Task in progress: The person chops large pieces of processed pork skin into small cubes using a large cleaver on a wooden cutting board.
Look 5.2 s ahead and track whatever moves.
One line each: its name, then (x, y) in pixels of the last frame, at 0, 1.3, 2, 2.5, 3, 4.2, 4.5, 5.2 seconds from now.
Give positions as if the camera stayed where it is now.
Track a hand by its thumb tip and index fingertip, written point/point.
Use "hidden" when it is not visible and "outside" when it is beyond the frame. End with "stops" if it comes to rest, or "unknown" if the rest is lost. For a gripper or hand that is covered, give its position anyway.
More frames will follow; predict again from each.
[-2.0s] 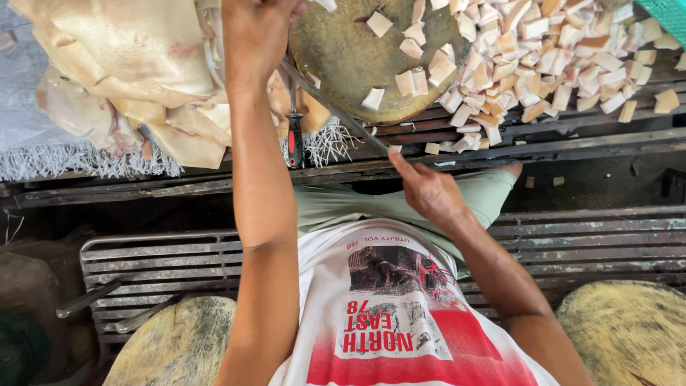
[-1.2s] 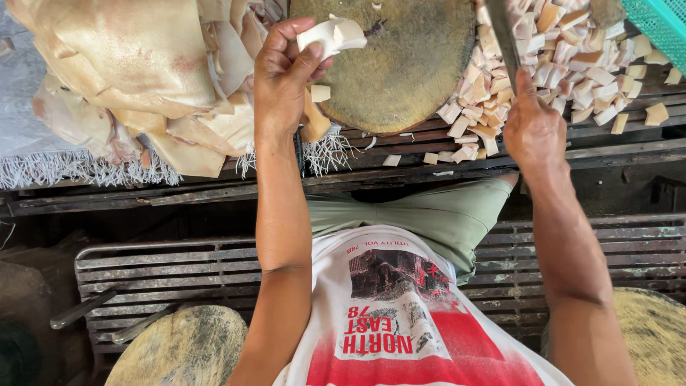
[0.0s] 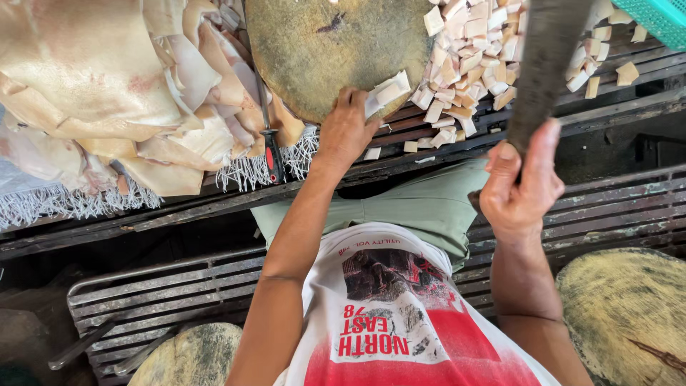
cleaver with dark reddish handle: (541, 80) (390, 95) (396, 101) (417, 79) (456, 69) (556, 268) (550, 260) (539, 248)
small curled pork skin strip: (386, 93) (375, 103) (364, 115) (341, 79) hidden hidden hidden hidden
left hand: (377, 119)/(366, 90) (362, 116)/(361, 103) (358, 121)/(358, 107) (346, 88)/(335, 80) (452, 58)/(455, 39) (548, 260)/(560, 257) (550, 253)/(564, 248) (581, 193)/(602, 180)
right hand: (510, 147)/(554, 118) (432, 177)/(427, 145) (433, 184)/(434, 152) (459, 147)/(455, 118) (455, 106)/(470, 69) (559, 285)/(578, 273) (569, 255)/(575, 244) (580, 193)/(578, 194)

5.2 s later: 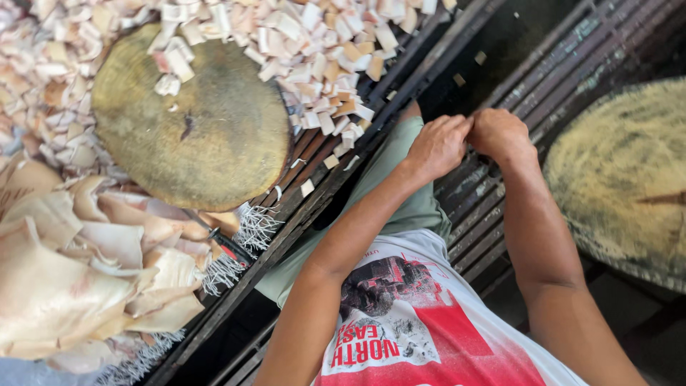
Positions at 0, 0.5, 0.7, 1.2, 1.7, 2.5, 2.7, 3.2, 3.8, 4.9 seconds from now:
cleaver with dark reddish handle: (480, 201) (461, 200) (454, 199) stops
long cleaver with pale wooden handle: hidden hidden hidden outside (128, 155) (119, 232) (151, 201) (230, 136) (252, 66) (231, 165)
large pork skin sheet: (59, 284) (59, 284) (59, 284) (59, 284) (59, 284) (59, 284) (44, 304) (163, 132) (215, 117) (232, 129)
left hand: (461, 142)/(471, 118) (303, 29)/outside (275, 55)/(266, 17) (248, 59)/(224, 15) (140, 201)/(112, 180) (24, 347)/outside outside (1, 236)/outside (100, 171)/(115, 148) (203, 212)/(153, 223)
right hand: (473, 131)/(476, 129) outside outside outside (166, 205)/(150, 182) (174, 259)/(178, 255) (206, 226)/(218, 226) (273, 161)/(279, 154) (291, 143)/(294, 139) (306, 203)/(318, 193)

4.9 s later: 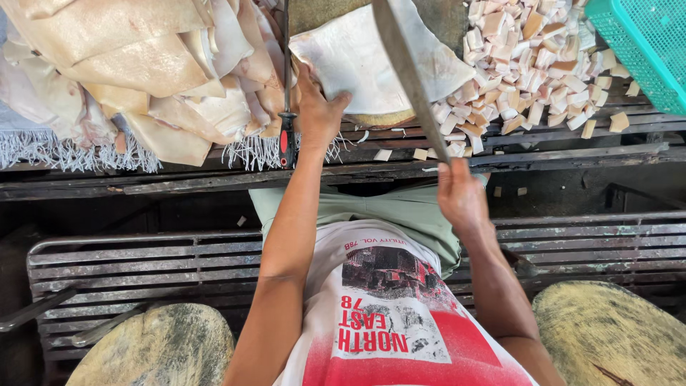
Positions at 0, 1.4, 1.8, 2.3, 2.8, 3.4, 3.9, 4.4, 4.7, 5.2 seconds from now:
long cleaver with pale wooden handle: (413, 86) (585, 145) (398, 109) (373, 90) (455, 76) (461, 58) (426, 54) (537, 50) (415, 68) (460, 59)
large pork skin sheet: (377, 62) (374, 78) (354, 89) (328, 100) (390, 73) (388, 81) (382, 82) (391, 77) (380, 92) (387, 82)
rectangular half sheet of pork skin: hidden hidden hidden (410, 65) (485, 43) (488, 36) stops
left hand: (349, 95)/(304, 62) (338, 125)/(321, 107) (327, 128)/(312, 100) (320, 136)/(309, 112) (352, 73)/(360, 40) (399, 20)/(395, 18) (377, 83)/(344, 62) (372, 86)/(340, 60) (370, 94)/(355, 82) (370, 87)/(361, 79)
right hand: (444, 165)/(452, 167) (498, 189)/(507, 179) (431, 180)/(443, 182) (408, 165)/(421, 165) (464, 142)/(474, 146) (460, 134)/(463, 135) (446, 141)/(455, 109) (509, 148)/(551, 121) (449, 155)/(449, 122) (472, 144)/(488, 106)

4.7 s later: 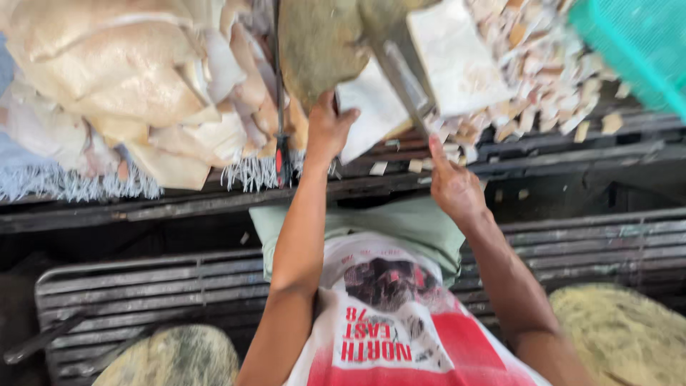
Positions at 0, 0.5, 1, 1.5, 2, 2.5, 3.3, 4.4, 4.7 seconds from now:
long cleaver with pale wooden handle: (402, 84) (442, 75) (415, 91) (406, 80) (607, 118) (411, 83) (555, 78) (392, 86) (386, 79)
large pork skin sheet: (371, 105) (379, 96) (368, 113) (372, 91) (372, 88) (365, 103) (371, 84) (343, 93) (338, 89)
left hand: (359, 111)/(344, 99) (358, 104)/(350, 96) (352, 108)/(346, 99) (359, 96)/(347, 80) (362, 109)/(332, 74) (360, 110)/(349, 84) (366, 118)/(344, 93) (309, 117)/(323, 108) (312, 116)/(324, 92)
right hand: (440, 166)/(437, 134) (461, 157)/(472, 120) (439, 175)/(442, 141) (430, 163)/(435, 129) (497, 173)/(549, 147) (429, 161)/(439, 129) (487, 170)/(539, 152) (424, 170)/(429, 138) (414, 160)/(420, 123)

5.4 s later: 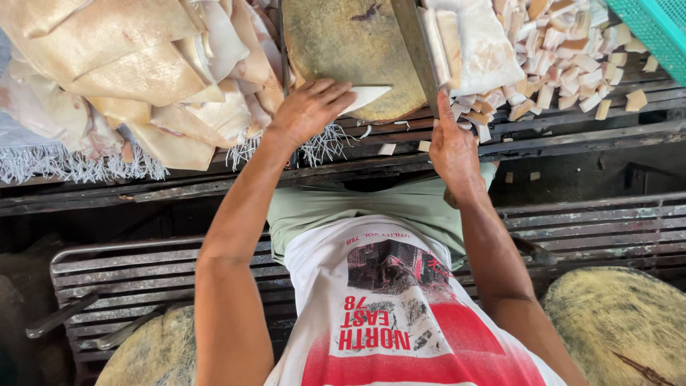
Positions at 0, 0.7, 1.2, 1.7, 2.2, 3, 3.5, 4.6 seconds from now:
long cleaver with pale wooden handle: (420, 56) (450, 64) (471, 66) (485, 65) (497, 71) (454, 75) (486, 70) (418, 87)
large pork skin sheet: (362, 98) (378, 86) (371, 87) (369, 87) (361, 89) (370, 90) (376, 98) hidden
wide pork skin strip: (433, 48) (423, 42) (423, 42) (423, 42) (423, 42) (423, 42) (434, 34) (374, 84)
left hand: (336, 103)/(354, 89) (335, 106)/(352, 89) (338, 106)/(353, 91) (340, 104)/(353, 90) (339, 102)/(352, 88) (365, 107)/(357, 100) (395, 38)/(411, 11) (362, 84)/(369, 62)
right hand: (439, 127)/(446, 90) (455, 159)/(472, 131) (456, 160)/(473, 130) (462, 166)/(477, 138) (459, 172)/(478, 148) (451, 169)/(461, 140) (480, 158)/(502, 121) (445, 170)/(448, 140)

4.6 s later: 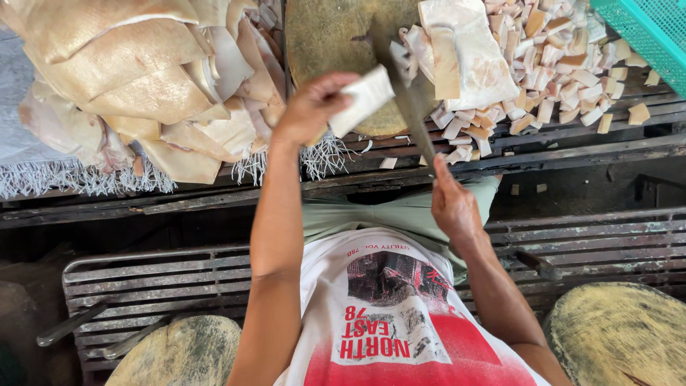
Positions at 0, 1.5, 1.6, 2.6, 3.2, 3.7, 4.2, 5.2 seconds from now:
long cleaver with pale wooden handle: (407, 102) (460, 79) (497, 84) (489, 86) (477, 88) (509, 81) (381, 122) (385, 99)
wide pork skin strip: (361, 101) (371, 108) (371, 109) (365, 114) (375, 110) hidden hidden hidden
narrow tan-backed pork skin strip: (445, 62) (445, 62) (445, 62) (445, 62) (445, 62) (445, 60) (312, 30) (363, 115)
left hand: (352, 100)/(358, 79) (366, 133)/(360, 115) (366, 132)/(360, 115) (377, 142)/(356, 124) (379, 61)/(394, 38) (425, 38)/(449, 32) (318, 49)/(315, 36) (344, 136)/(346, 123)
right hand: (435, 182)/(437, 152) (463, 180)/(483, 150) (463, 179)/(483, 154) (464, 187)/(488, 158) (475, 166)/(494, 129) (488, 158)/(515, 128) (424, 199)/(426, 165) (427, 183)/(427, 150)

